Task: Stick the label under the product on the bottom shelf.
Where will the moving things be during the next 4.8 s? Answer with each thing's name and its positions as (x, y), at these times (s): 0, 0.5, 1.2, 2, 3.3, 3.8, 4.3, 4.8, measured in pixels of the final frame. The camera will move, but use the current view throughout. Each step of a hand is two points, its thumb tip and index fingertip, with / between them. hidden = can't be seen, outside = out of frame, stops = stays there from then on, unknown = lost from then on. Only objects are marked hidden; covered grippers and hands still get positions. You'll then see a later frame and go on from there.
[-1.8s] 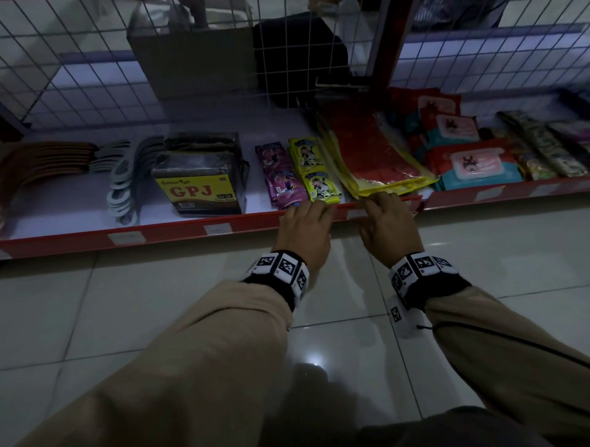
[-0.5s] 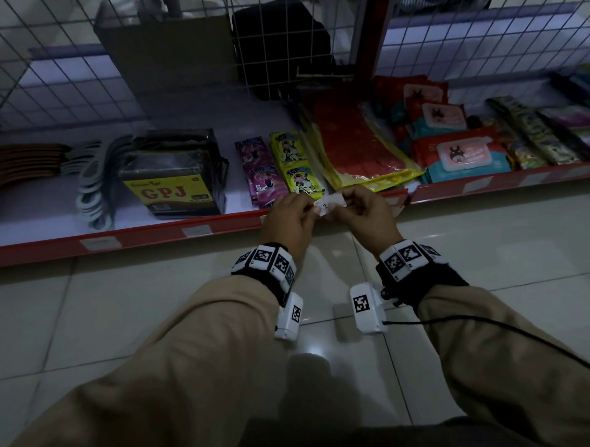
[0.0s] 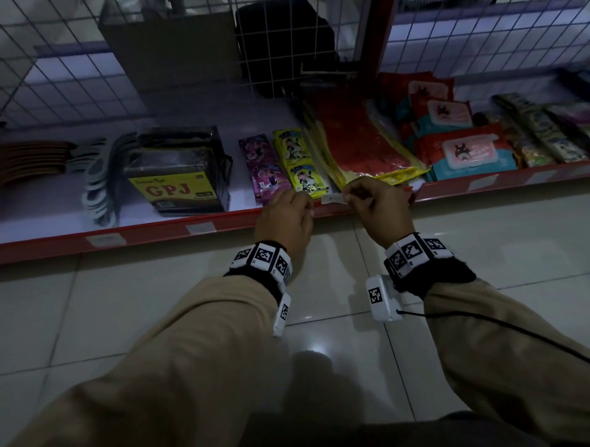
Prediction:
small white price label: (334, 198) (321, 202) (322, 212) stops
left hand: (308, 211)/(308, 206) (309, 214)/(307, 197) (310, 212)/(304, 208) (296, 221)/(304, 207) (321, 194)/(321, 170) outside outside outside
right hand: (348, 196)/(344, 194) (339, 200)/(334, 195) (338, 213)/(338, 207) (343, 219)/(337, 204) (373, 188)/(374, 160) outside outside outside

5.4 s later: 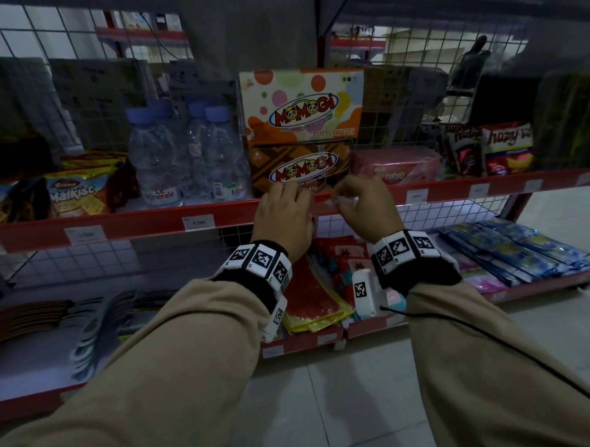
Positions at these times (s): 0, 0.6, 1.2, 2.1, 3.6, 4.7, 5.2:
left hand: (305, 213)/(304, 200) (305, 195)/(301, 193) (304, 205)/(304, 196) (305, 204)/(304, 197) (310, 355)/(316, 334) (309, 355)/(312, 336) (311, 341)/(310, 330)
right hand: (338, 197)/(335, 194) (333, 191)/(327, 188) (336, 198)/(329, 194) (341, 205)/(334, 195) (345, 344)/(343, 330) (333, 350)/(332, 338) (322, 340)/(327, 326)

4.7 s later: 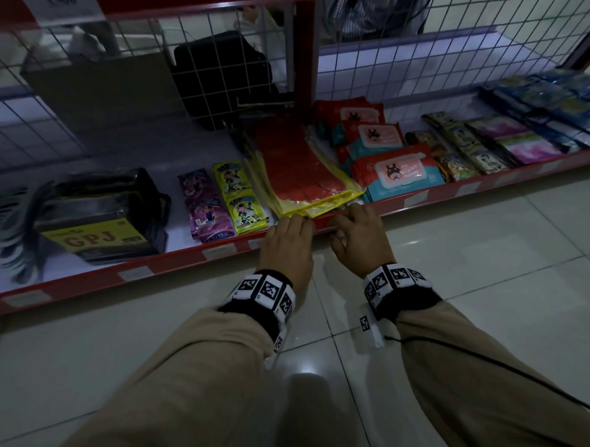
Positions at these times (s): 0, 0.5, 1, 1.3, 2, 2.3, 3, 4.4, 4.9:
small white price label: (325, 229) (325, 219) (315, 232) (320, 232) (317, 231) (325, 211) (325, 224) stops
left hand: (308, 245)/(311, 222) (310, 228)/(308, 216) (310, 233)/(305, 232) (309, 235)/(304, 236) (308, 232)/(304, 228) (311, 233)/(307, 222) (315, 234)/(312, 221) (305, 234)/(309, 220) (299, 241)/(303, 226)
right hand: (337, 237)/(336, 224) (324, 226)/(330, 209) (313, 237)/(318, 226) (324, 234)/(322, 227) (323, 227)/(320, 225) (334, 210)/(331, 208) (334, 224)/(333, 214) (344, 227)/(338, 221) (350, 226)/(342, 218)

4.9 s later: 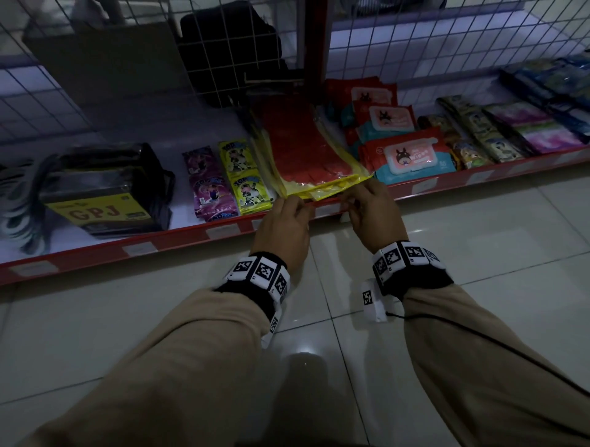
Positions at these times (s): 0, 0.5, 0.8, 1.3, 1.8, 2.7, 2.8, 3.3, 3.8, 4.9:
left hand: (303, 224)/(307, 209) (312, 202)/(311, 182) (365, 36)/(357, 17) outside outside outside outside outside outside outside
right hand: (355, 211)/(347, 202) (368, 177)/(366, 171) (407, 25)/(407, 12) outside outside outside outside outside outside outside

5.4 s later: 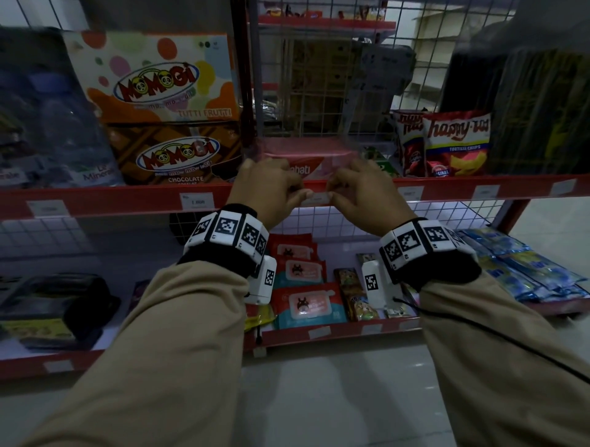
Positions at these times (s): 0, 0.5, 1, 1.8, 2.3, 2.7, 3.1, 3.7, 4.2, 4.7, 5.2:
left hand: (312, 188)/(301, 187) (306, 192)/(297, 183) (304, 258)/(308, 234) (302, 360)/(307, 333) (307, 360)/(307, 332) (311, 363)/(309, 334) (311, 358)/(308, 336) (313, 330)/(307, 325) (307, 338)/(306, 330) (306, 336)/(304, 328) (304, 337)/(302, 333)
right hand: (329, 193)/(330, 187) (335, 195)/(336, 184) (341, 253)/(338, 244) (343, 354)/(334, 330) (332, 347)/(332, 329) (330, 348)/(326, 329) (326, 348)/(326, 333) (320, 329)/(324, 313) (327, 320)/(324, 318) (323, 329)/(319, 325) (328, 335)/(328, 330)

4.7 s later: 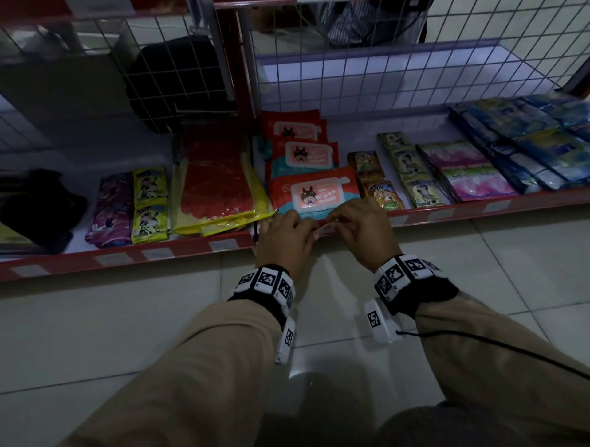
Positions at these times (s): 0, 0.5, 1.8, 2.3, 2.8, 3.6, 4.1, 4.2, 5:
left hand: (314, 232)/(311, 223) (312, 233)/(308, 229) (308, 233)/(308, 226) (376, 180)/(368, 169) (463, 22)/outside outside outside outside outside
right hand: (335, 223)/(330, 219) (341, 230)/(341, 225) (352, 238)/(345, 224) (421, 158)/(416, 145) outside outside outside outside outside

